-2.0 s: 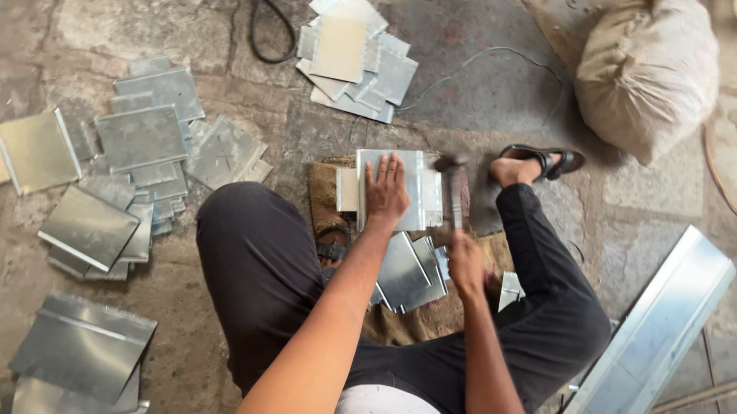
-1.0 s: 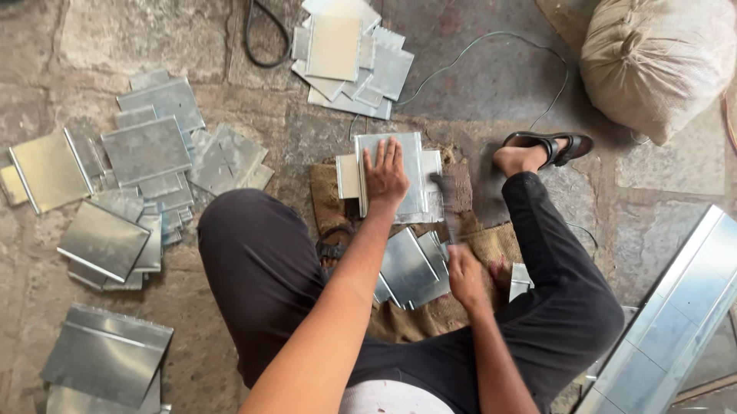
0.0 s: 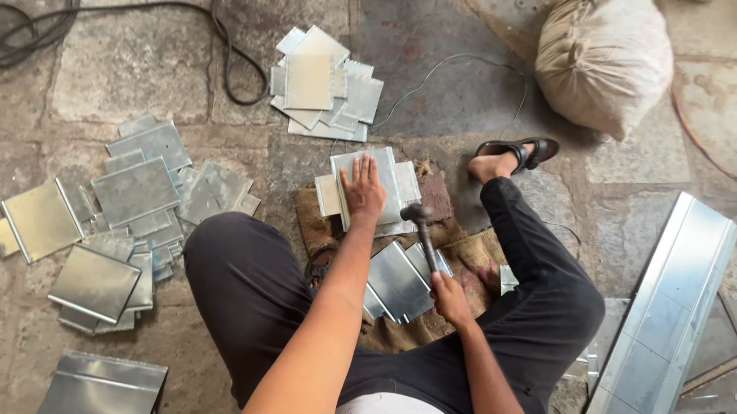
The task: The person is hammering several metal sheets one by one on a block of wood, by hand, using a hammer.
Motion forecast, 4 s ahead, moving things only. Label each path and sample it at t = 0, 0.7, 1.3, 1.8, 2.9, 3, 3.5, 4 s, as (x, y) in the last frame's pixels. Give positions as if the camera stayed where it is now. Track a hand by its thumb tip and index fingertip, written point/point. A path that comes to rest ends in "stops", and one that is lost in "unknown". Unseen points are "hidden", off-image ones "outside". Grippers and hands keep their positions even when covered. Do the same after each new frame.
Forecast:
ball-peen hammer: (426, 244) (449, 241) (452, 243) (453, 244) (451, 248) (452, 246) (452, 245) (437, 240)
tabbed metal sheet: (367, 189) (363, 202) (370, 200) (408, 193) (380, 186) (376, 192) (371, 201) (363, 197)
left hand: (375, 182)/(371, 157) (368, 185)/(336, 157) (396, 161)/(393, 162) (410, 226)/(413, 228) (398, 211)/(392, 203) (394, 206)/(380, 200) (401, 206)/(397, 183) (393, 184)/(384, 165)
right hand: (437, 270)/(435, 283) (440, 265)/(440, 276) (441, 264)/(443, 274) (446, 261)/(443, 276) (441, 263)/(441, 276) (441, 263)/(441, 275) (444, 266)/(441, 277) (433, 263)/(437, 261)

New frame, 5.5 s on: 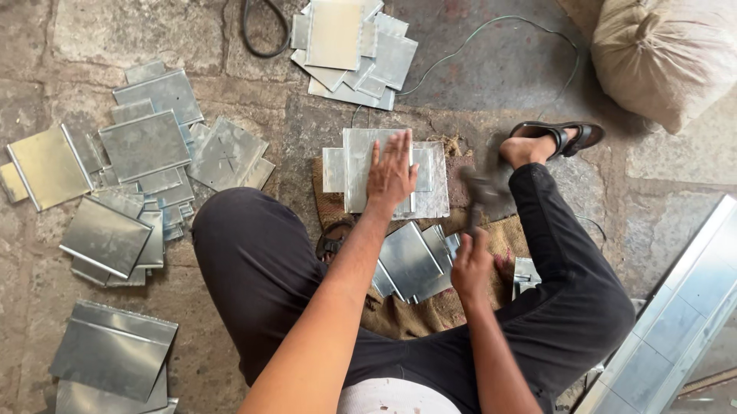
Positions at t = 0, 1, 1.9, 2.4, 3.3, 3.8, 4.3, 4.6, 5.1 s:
ball-peen hammer: (474, 216) (459, 180) (441, 227) (602, 346) (437, 223) (610, 343) (603, 212) (543, 273) (690, 346)
tabbed metal sheet: (378, 170) (377, 170) (381, 159) (380, 155) (378, 151) (380, 153) (386, 161) (396, 173) (397, 172)
left hand: (416, 163)/(405, 129) (398, 161)/(402, 140) (398, 164)/(399, 137) (390, 158)/(387, 131) (389, 157)/(391, 132) (390, 157)/(389, 128) (398, 165)/(392, 137) (403, 172)/(404, 149) (402, 166)/(397, 140)
right hand: (465, 229)/(465, 230) (455, 188)/(452, 192) (444, 241)/(437, 262) (553, 334)/(530, 294) (442, 245)/(438, 256) (546, 290)/(525, 271) (539, 269)/(531, 257) (489, 266)/(480, 264) (629, 334)/(583, 284)

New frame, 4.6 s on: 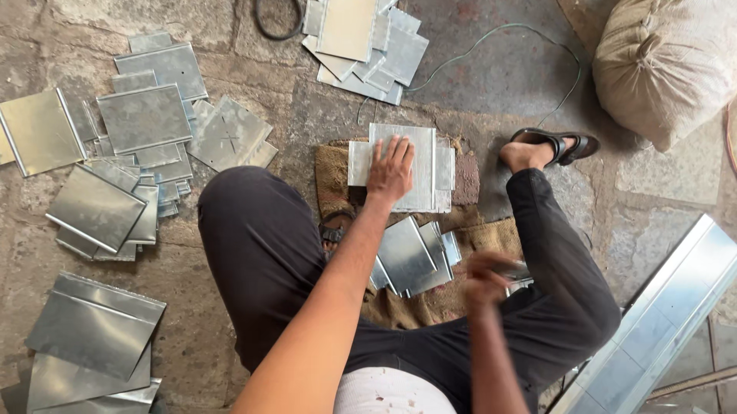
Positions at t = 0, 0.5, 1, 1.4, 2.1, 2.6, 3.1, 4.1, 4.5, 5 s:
ball-peen hammer: (541, 270) (681, 342) (565, 196) (523, 234) (528, 233) (675, 279) (545, 167) (641, 296) (557, 167) (452, 188)
tabbed metal sheet: (401, 167) (401, 166) (400, 165) (400, 166) (401, 167) (401, 174) (401, 174) (401, 188) stops
left hand: (407, 166)/(410, 143) (407, 160)/(405, 134) (408, 162)/(405, 134) (407, 159)/(404, 133) (407, 162)/(405, 136) (406, 169)/(405, 144) (407, 173)/(405, 146) (406, 186)/(405, 160) stops
right hand: (490, 261)/(480, 259) (624, 329)/(582, 281) (542, 244)/(518, 251) (501, 241)/(489, 238) (507, 246)/(502, 232) (596, 276)/(560, 247) (521, 216)/(501, 226) (564, 266)/(548, 235) (529, 213)/(505, 225) (451, 206)/(444, 225)

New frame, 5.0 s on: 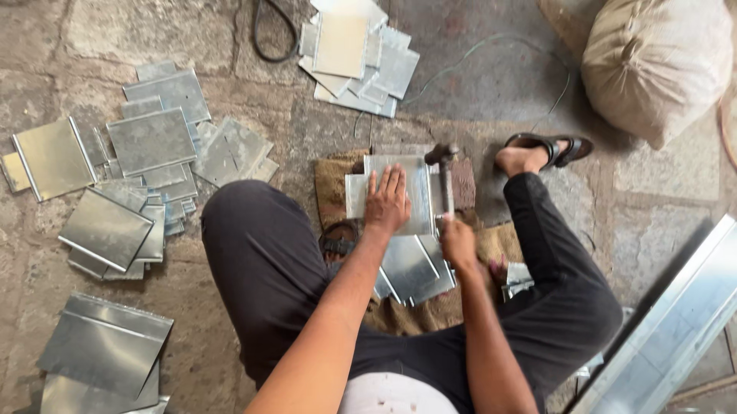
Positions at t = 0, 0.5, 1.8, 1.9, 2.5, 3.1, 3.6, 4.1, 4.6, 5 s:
ball-peen hammer: (447, 193) (504, 181) (600, 221) (632, 287) (619, 274) (476, 240) (452, 232) (462, 205) (462, 191) (483, 203)
tabbed metal sheet: (398, 194) (398, 196) (391, 164) (391, 164) (392, 164) (391, 163) (388, 169) (393, 187) (394, 187) (392, 181)
left hand: (404, 195)/(400, 170) (404, 195)/(400, 170) (397, 162)/(395, 139) (398, 162)/(396, 139) (398, 160)/(395, 138) (398, 161)/(395, 138) (394, 167)/(393, 143) (399, 187)/(396, 162) (401, 187)/(397, 163) (400, 177)/(398, 154)
right hand: (447, 210)/(441, 230) (486, 202)/(468, 217) (550, 265)/(520, 259) (555, 288)/(525, 264) (559, 289)/(525, 277) (472, 270)/(459, 281) (456, 258)/(446, 275) (458, 225)/(448, 237) (455, 212)/(446, 224) (479, 231)/(466, 246)

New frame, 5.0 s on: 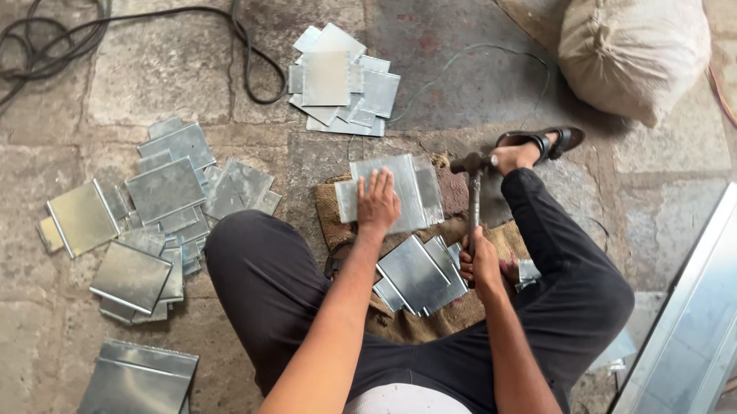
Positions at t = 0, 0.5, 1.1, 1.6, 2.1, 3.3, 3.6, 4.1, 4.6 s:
ball-peen hammer: (474, 202) (466, 215) (470, 215) (459, 216) (646, 302) (503, 200) (648, 310) (559, 190) (469, 203)
left hand: (393, 190)/(389, 168) (378, 173)/(362, 145) (405, 229)/(406, 226) (403, 178)/(399, 156) (398, 173)/(394, 152) (396, 171)/(393, 150) (396, 181)/(393, 159) stops
right hand: (475, 230)/(465, 246) (456, 236)/(459, 248) (459, 234)/(462, 246) (453, 236)/(453, 252) (571, 287)/(535, 270) (503, 238)/(483, 255) (573, 293)/(542, 263) (533, 248)/(507, 252) (475, 233)/(468, 246)

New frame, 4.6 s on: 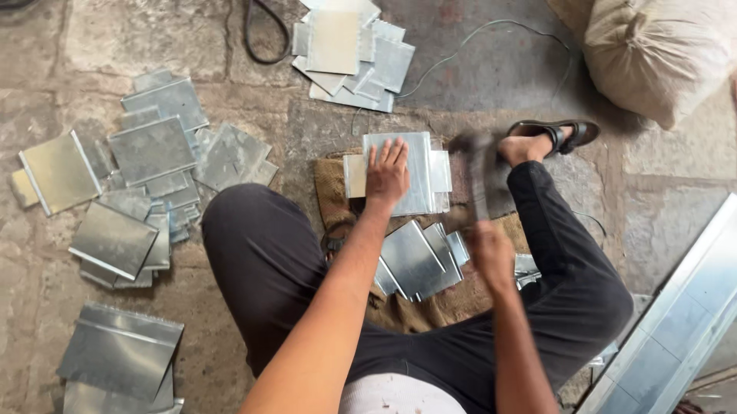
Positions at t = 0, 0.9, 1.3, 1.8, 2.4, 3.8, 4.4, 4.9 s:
ball-peen hammer: (479, 195) (618, 183) (451, 197) (554, 232) (638, 257) (475, 206) (473, 203) (482, 195)
tabbed metal sheet: (397, 174) (397, 173) (397, 174) (397, 183) (398, 194) (389, 161) (390, 167) (394, 172)
left hand: (404, 162)/(405, 140) (405, 165)/(405, 142) (405, 165)/(405, 142) (404, 176)/(406, 155) (407, 189)/(406, 167) (395, 150)/(370, 129) (413, 165)/(391, 135) (414, 170)/(411, 145)
right hand: (482, 228)/(472, 240) (563, 233)/(538, 229) (466, 223)/(455, 238) (511, 245)/(498, 233) (550, 251)/(526, 229) (464, 231)/(467, 246) (461, 225)/(460, 230) (462, 227)/(462, 228)

